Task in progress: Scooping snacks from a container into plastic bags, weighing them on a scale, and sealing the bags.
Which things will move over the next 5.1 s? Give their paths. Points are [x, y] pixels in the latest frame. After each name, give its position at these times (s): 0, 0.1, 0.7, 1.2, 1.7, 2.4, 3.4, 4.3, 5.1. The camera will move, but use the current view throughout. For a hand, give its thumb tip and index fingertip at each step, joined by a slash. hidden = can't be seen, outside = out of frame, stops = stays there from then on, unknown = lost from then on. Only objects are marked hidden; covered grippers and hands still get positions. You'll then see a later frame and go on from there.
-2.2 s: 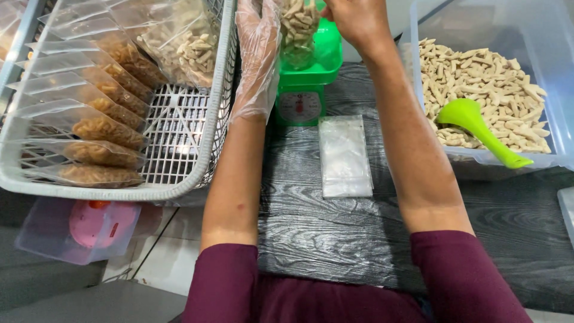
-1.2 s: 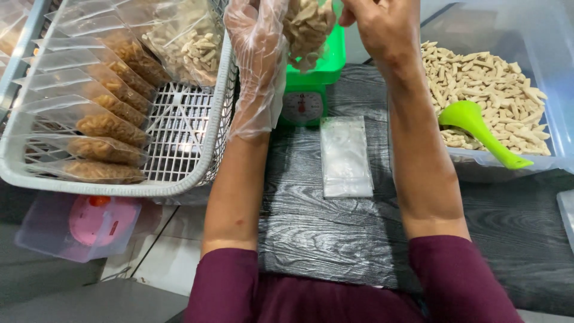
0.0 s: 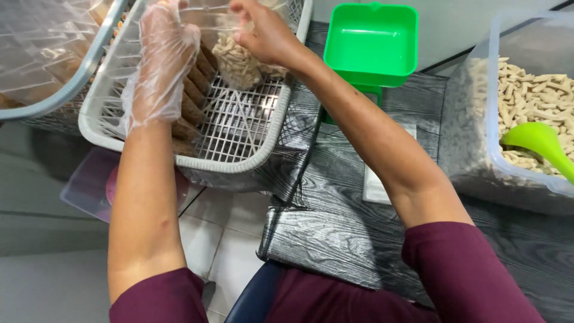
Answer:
small clear zip bag: [387, 163] [387, 163] [387, 163] [387, 163] [421, 138] [418, 144] [469, 161] [452, 170] [440, 151]
lime green plastic scoop: [552, 150] [552, 150] [552, 150] [552, 150] [552, 150] [552, 150] [552, 150] [552, 150] [542, 143]
left hand: [184, 29]/[188, 24] [193, 22]/outside [362, 153]/[373, 129] [384, 202]/[381, 160] [407, 161]/[389, 144] [413, 168]/[398, 136] [477, 206]/[490, 116] [464, 206]/[490, 138] [453, 170]/[453, 111]
right hand: [237, 35]/[232, 9] [241, 30]/[245, 13] [384, 205]/[382, 168] [400, 198]/[396, 182] [406, 188]/[405, 167] [419, 165]/[416, 166] [496, 193]/[491, 160] [470, 181]/[464, 160] [546, 165]/[539, 142]

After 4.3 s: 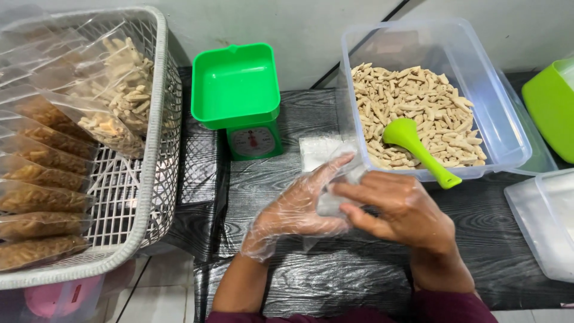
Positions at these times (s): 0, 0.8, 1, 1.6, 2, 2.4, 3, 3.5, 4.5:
small clear zip bag: [334, 193] [325, 173] [326, 170] [333, 172] [333, 171] [334, 170] [333, 169] [332, 168] [332, 174]
lime green plastic scoop: [419, 151] [406, 139] [417, 113] [425, 127] [429, 129] [438, 117] [455, 113] [432, 140] [396, 179]
left hand: [351, 225]/[355, 153] [337, 190]/[320, 135] [337, 190]/[321, 134] [343, 195]/[328, 140] [344, 194]/[330, 139] [343, 194]/[328, 137] [341, 192]/[326, 137] [339, 189]/[326, 135] [348, 194]/[329, 138]
right hand: [342, 206]/[333, 185] [414, 158]/[403, 139] [410, 116]/[413, 109] [428, 131]/[422, 127] [430, 115]/[423, 126] [463, 93]/[458, 100] [515, 92]/[501, 98] [482, 129]/[465, 121] [399, 194]/[407, 177]

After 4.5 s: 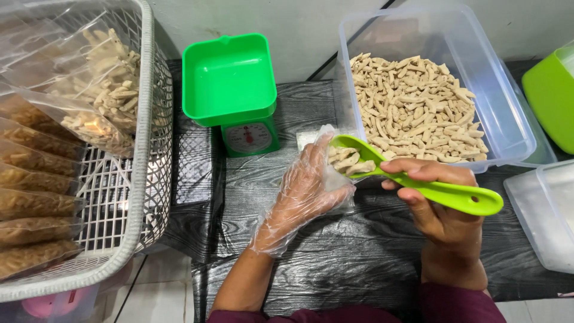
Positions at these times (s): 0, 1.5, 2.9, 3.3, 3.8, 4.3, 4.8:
lime green plastic scoop: [404, 177] [431, 117] [451, 118] [435, 138] [415, 176] [451, 149] [430, 119]
right hand: [406, 192]/[415, 175] [463, 94]/[442, 105] [535, 89]/[507, 89] [500, 127]/[483, 114] [435, 202]/[434, 178] [502, 181]/[495, 168] [455, 109]/[441, 114]

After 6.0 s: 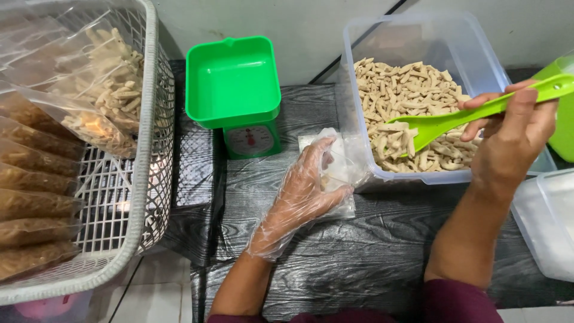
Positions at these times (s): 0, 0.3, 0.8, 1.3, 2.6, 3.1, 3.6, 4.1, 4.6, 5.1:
lime green plastic scoop: [466, 116] [473, 115] [478, 113] [461, 118] [448, 153] [416, 198] [415, 193] [435, 196] [425, 127] [436, 133]
right hand: [531, 88]/[513, 91] [547, 90]/[527, 92] [571, 95]/[545, 91] [510, 88]/[499, 90] [508, 162]/[497, 133] [431, 234]/[432, 208] [451, 230]/[425, 208] [472, 252]/[482, 241] [441, 135]/[432, 128] [468, 115]/[447, 121]

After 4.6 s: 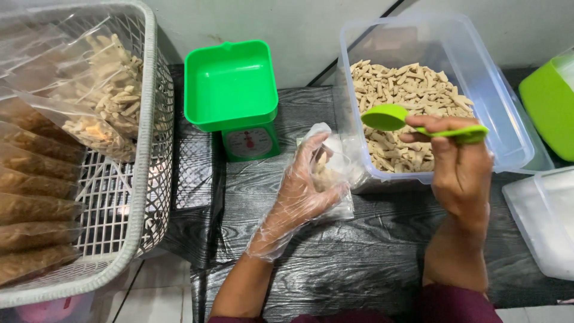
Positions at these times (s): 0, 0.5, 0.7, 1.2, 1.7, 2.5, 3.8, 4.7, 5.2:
small clear zip bag: [331, 171] [332, 170] [332, 171] [333, 169] [335, 169] [335, 169] [358, 121] [362, 119] [320, 169]
lime green plastic scoop: [420, 127] [431, 133] [433, 126] [454, 116] [464, 119] [401, 192] [568, 161] outside [426, 134]
left hand: [345, 188]/[328, 138] [344, 188]/[327, 136] [343, 190]/[328, 141] [343, 191]/[330, 142] [343, 189]/[331, 141] [345, 185]/[325, 138] [349, 129]/[372, 102] [362, 115]/[370, 81] [331, 174]/[320, 99]
right hand: [436, 135]/[427, 128] [462, 115]/[442, 121] [471, 97]/[451, 106] [517, 87]/[494, 93] [558, 107]/[528, 97] [426, 232]/[424, 208] outside outside [421, 141]/[417, 129]

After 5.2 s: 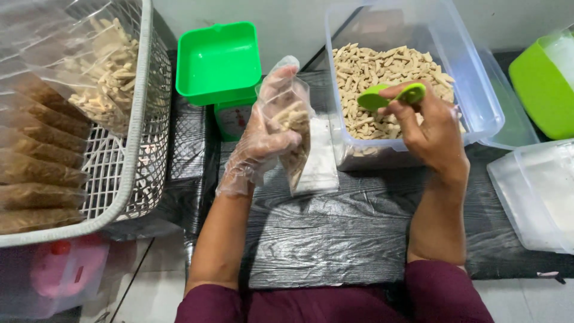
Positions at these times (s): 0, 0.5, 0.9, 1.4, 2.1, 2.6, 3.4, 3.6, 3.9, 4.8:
small clear zip bag: [292, 130] [254, 144] [258, 136] [259, 156] [267, 140] [262, 135] [263, 133] [260, 137] [255, 140] [250, 138]
lime green plastic scoop: [391, 97] [365, 122] [358, 121] stops
left hand: [302, 133]/[292, 64] [261, 153]/[235, 78] [277, 155]/[221, 95] [255, 146]/[239, 120] [247, 173]/[242, 160] [243, 173]/[238, 166] [234, 177]/[230, 177] [224, 175]/[230, 176] [227, 175]/[230, 176] [235, 186]/[235, 176]
right hand: [387, 103]/[383, 92] [378, 170]/[371, 127] [262, 175]/[266, 117] [256, 167]/[255, 132] [251, 154]/[256, 123] [259, 134]/[265, 109] [255, 144]/[262, 112] [249, 147]/[257, 115] [243, 153]/[252, 119] [238, 148]/[243, 113]

